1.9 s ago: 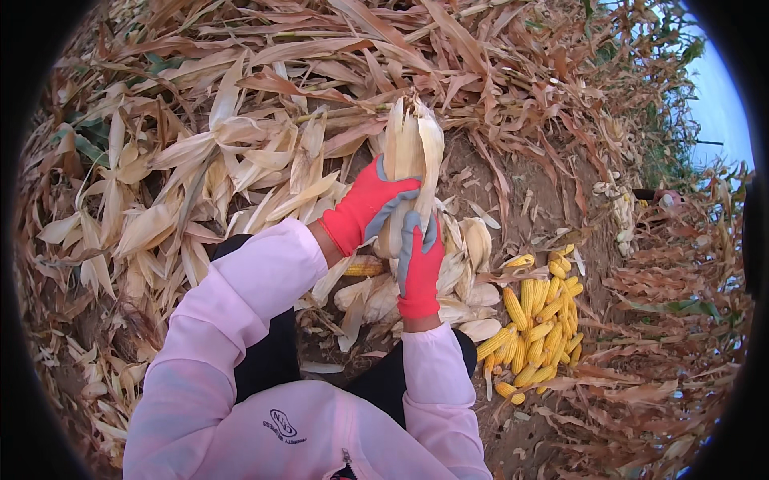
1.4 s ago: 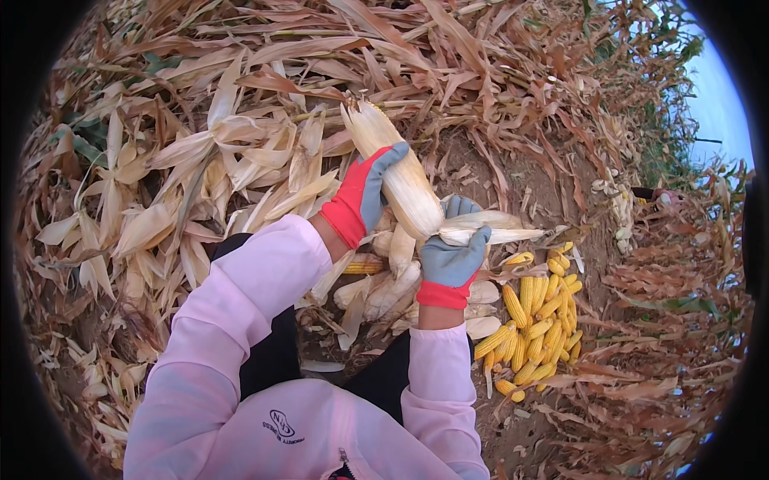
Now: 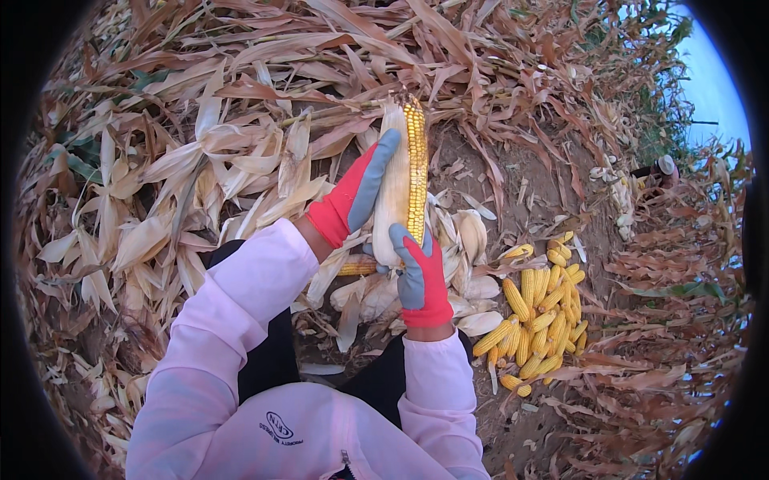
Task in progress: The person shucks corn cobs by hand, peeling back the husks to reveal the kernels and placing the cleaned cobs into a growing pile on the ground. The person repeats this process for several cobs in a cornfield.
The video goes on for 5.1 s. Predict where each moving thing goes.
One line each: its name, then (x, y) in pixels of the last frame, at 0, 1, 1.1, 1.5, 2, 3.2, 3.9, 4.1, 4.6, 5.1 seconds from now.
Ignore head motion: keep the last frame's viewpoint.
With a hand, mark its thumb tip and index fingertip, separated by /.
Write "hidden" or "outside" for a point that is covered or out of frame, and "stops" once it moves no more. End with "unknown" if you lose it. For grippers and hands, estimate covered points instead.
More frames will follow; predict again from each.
large yellow corn cob: (402, 182) (382, 188) (383, 189) (377, 193) (383, 185) (477, 227) (424, 197) (402, 181) (348, 214) (386, 233)
bunch of dry husk leaves: (392, 186) (403, 198) (404, 197) (399, 201) (366, 217) (368, 172) (419, 72) (462, 81) (468, 203) (405, 130)
left hand: (389, 132)/(417, 143) (352, 132)/(376, 135) (352, 131)/(376, 134) (349, 133)/(376, 135) (351, 102)/(409, 118) (294, 89)/(314, 96) (434, 214)/(431, 156) (418, 205)/(412, 142) (371, 240)/(395, 192) (404, 168)/(405, 180)
right hand: (402, 225)/(393, 213) (362, 249)/(422, 214) (362, 250)/(421, 215) (361, 262)/(419, 219) (378, 259)/(386, 222) (538, 240)/(519, 223) (458, 225)/(430, 206) (399, 214)/(366, 222) (512, 213)/(481, 198) (379, 236)/(376, 217)

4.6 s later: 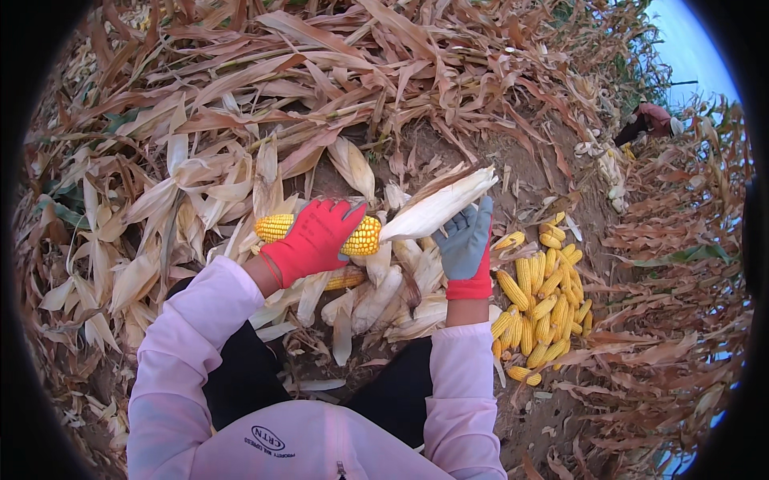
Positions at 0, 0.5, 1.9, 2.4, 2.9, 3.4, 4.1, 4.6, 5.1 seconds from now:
large yellow corn cob: (318, 232) (356, 247) (377, 253) (331, 247) (325, 245) (330, 263) (356, 274) (361, 262) (356, 233)
bunch of dry husk leaves: (439, 204) (361, 140) (385, 119) (421, 156) (426, 188) (404, 172) (429, 183) (435, 120) (357, 79)
left hand: (346, 254)/(362, 203) (364, 179)/(370, 190) (361, 187)/(369, 190) (361, 258)/(361, 209) (355, 265)/(356, 206) (370, 248)/(367, 226) (399, 266)/(388, 234) (384, 245)/(398, 224) (357, 185)/(385, 177)
right hand: (486, 208)/(455, 196) (348, 251)/(346, 232) (375, 257)/(369, 245) (469, 217)/(446, 206) (489, 217)/(481, 219) (472, 216)/(453, 232) (493, 254)/(482, 242) (483, 225)/(446, 204) (340, 277)/(344, 255)

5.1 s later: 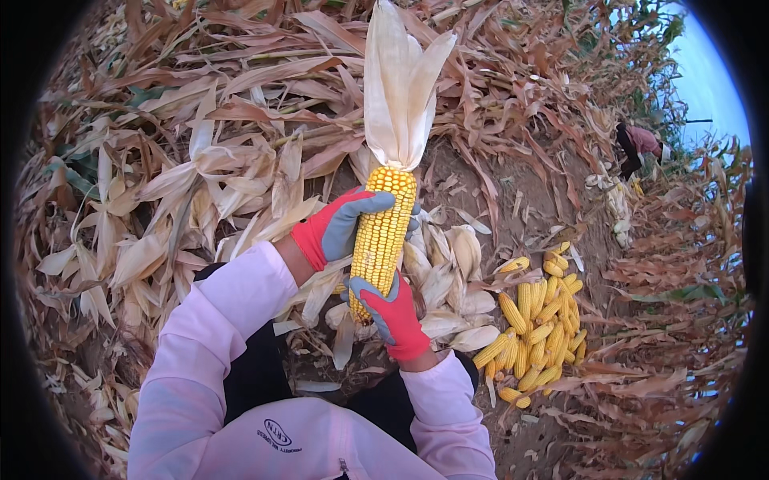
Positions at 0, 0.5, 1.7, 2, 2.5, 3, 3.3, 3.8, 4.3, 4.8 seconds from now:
large yellow corn cob: (381, 242) (377, 238) (366, 263) (374, 249) (358, 249) (357, 271) (369, 289) (381, 239) (363, 216) (367, 230)
bunch of dry husk leaves: (400, 94) (446, 122) (420, 144) (382, 123) (442, 143) (463, 211) (455, 203) (447, 107) (383, 74) (318, 101)
left hand: (390, 197)/(414, 192) (403, 234)/(401, 200) (396, 216)/(409, 225) (383, 190)/(403, 201) (390, 218)/(391, 206) (394, 281)/(384, 239) (401, 294)/(398, 259) (401, 221)/(413, 204) (363, 167)/(386, 175) (356, 154)/(373, 166)
right hand: (359, 283)/(364, 262) (444, 241)/(419, 223) (435, 271)/(453, 243) (375, 272)/(370, 252) (404, 251)/(453, 224) (409, 244)/(419, 218) (493, 241)/(457, 255) (516, 253)/(503, 239) (417, 215)/(374, 210) (364, 289)/(385, 250)

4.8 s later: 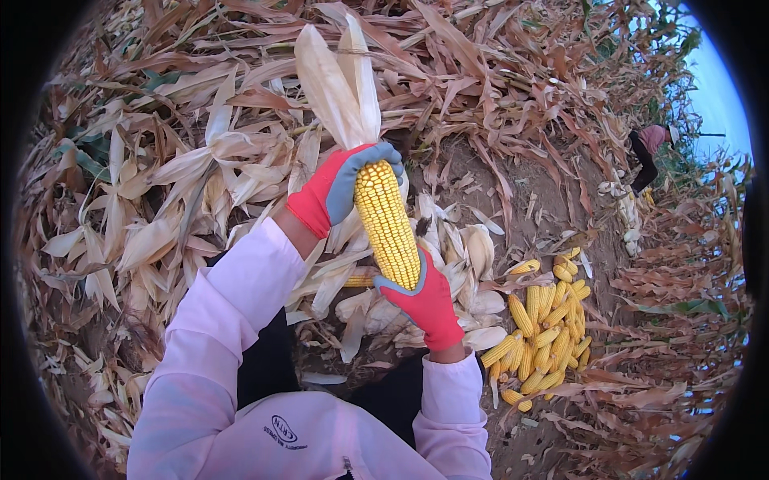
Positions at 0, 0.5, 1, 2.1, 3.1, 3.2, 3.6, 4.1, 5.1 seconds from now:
large yellow corn cob: (387, 223) (385, 266) (413, 297) (398, 242) (388, 253) (387, 256) (400, 270) (396, 268) (396, 289)
bunch of dry husk leaves: (342, 90) (350, 118) (380, 150) (497, 169) (482, 191) (475, 182) (474, 179) (497, 184) (486, 203)
left hand: (380, 146)/(396, 159) (372, 139)/(391, 166) (233, 89)/(257, 91) (418, 258)/(415, 212) (414, 267)/(411, 221) (422, 266)/(416, 226) (446, 256)/(442, 239) (437, 266)/(437, 238) (429, 307)/(441, 272)
right hand: (381, 283)/(404, 244) (385, 293)/(372, 269) (425, 320)/(401, 301) (463, 257)/(465, 243) (509, 251)/(488, 257) (502, 258)/(482, 261) (454, 275)/(469, 267) (511, 249)/(533, 233) (519, 256)/(493, 274)

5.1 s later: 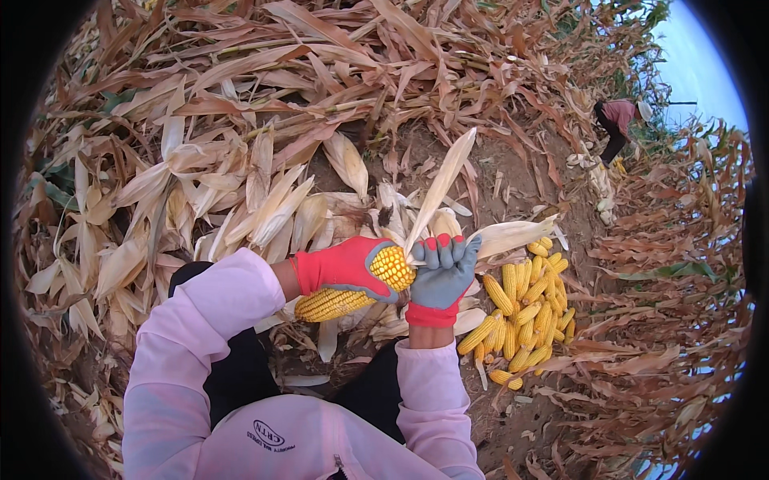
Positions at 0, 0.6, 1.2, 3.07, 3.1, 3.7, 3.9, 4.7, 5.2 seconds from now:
large yellow corn cob: (357, 284) (367, 228) (333, 189) (336, 256) (347, 255) (546, 259) (552, 294) hidden hidden
bunch of dry husk leaves: (441, 187) (411, 79) (284, 83) (254, 109) (247, 107) hidden hidden hidden hidden
left hand: (392, 300)/(402, 263) (386, 214)/(413, 181) (349, 139)/(346, 135) (246, 95)/(280, 93) (234, 93)/(274, 87) (296, 127)/(328, 144) (311, 139)/(338, 158) (311, 136)/(330, 153) (296, 129)/(320, 133)
right hand: (481, 239)/(456, 260) (488, 226)/(472, 212) (327, 244)/(383, 198) (350, 269)/(315, 274) (358, 263)/(323, 270) (539, 269)/(532, 255) (484, 242)/(474, 230) (501, 244)/(486, 230) (434, 215)/(420, 213)

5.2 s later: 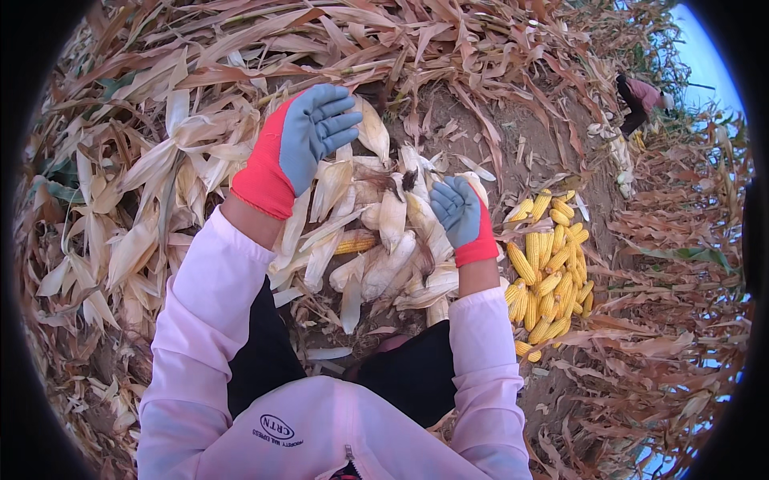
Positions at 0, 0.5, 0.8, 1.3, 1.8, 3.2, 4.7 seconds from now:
corn ear in pale husk: (371, 128) (371, 128) (367, 127) (370, 132) (359, 159) (377, 209) (444, 201)
left hand: (317, 88)/(344, 92) (271, 99)/(311, 101) (254, 108)/(293, 112) (292, 109)/(321, 111) (303, 92)/(329, 81) (405, 185)/(403, 134) (376, 169)/(367, 154)
right hand: (465, 181)/(449, 178) (386, 162)/(409, 155) (372, 161)/(385, 161) (381, 171)/(375, 182) (400, 255)/(408, 225) (358, 273)/(362, 264) (467, 255)/(472, 239)

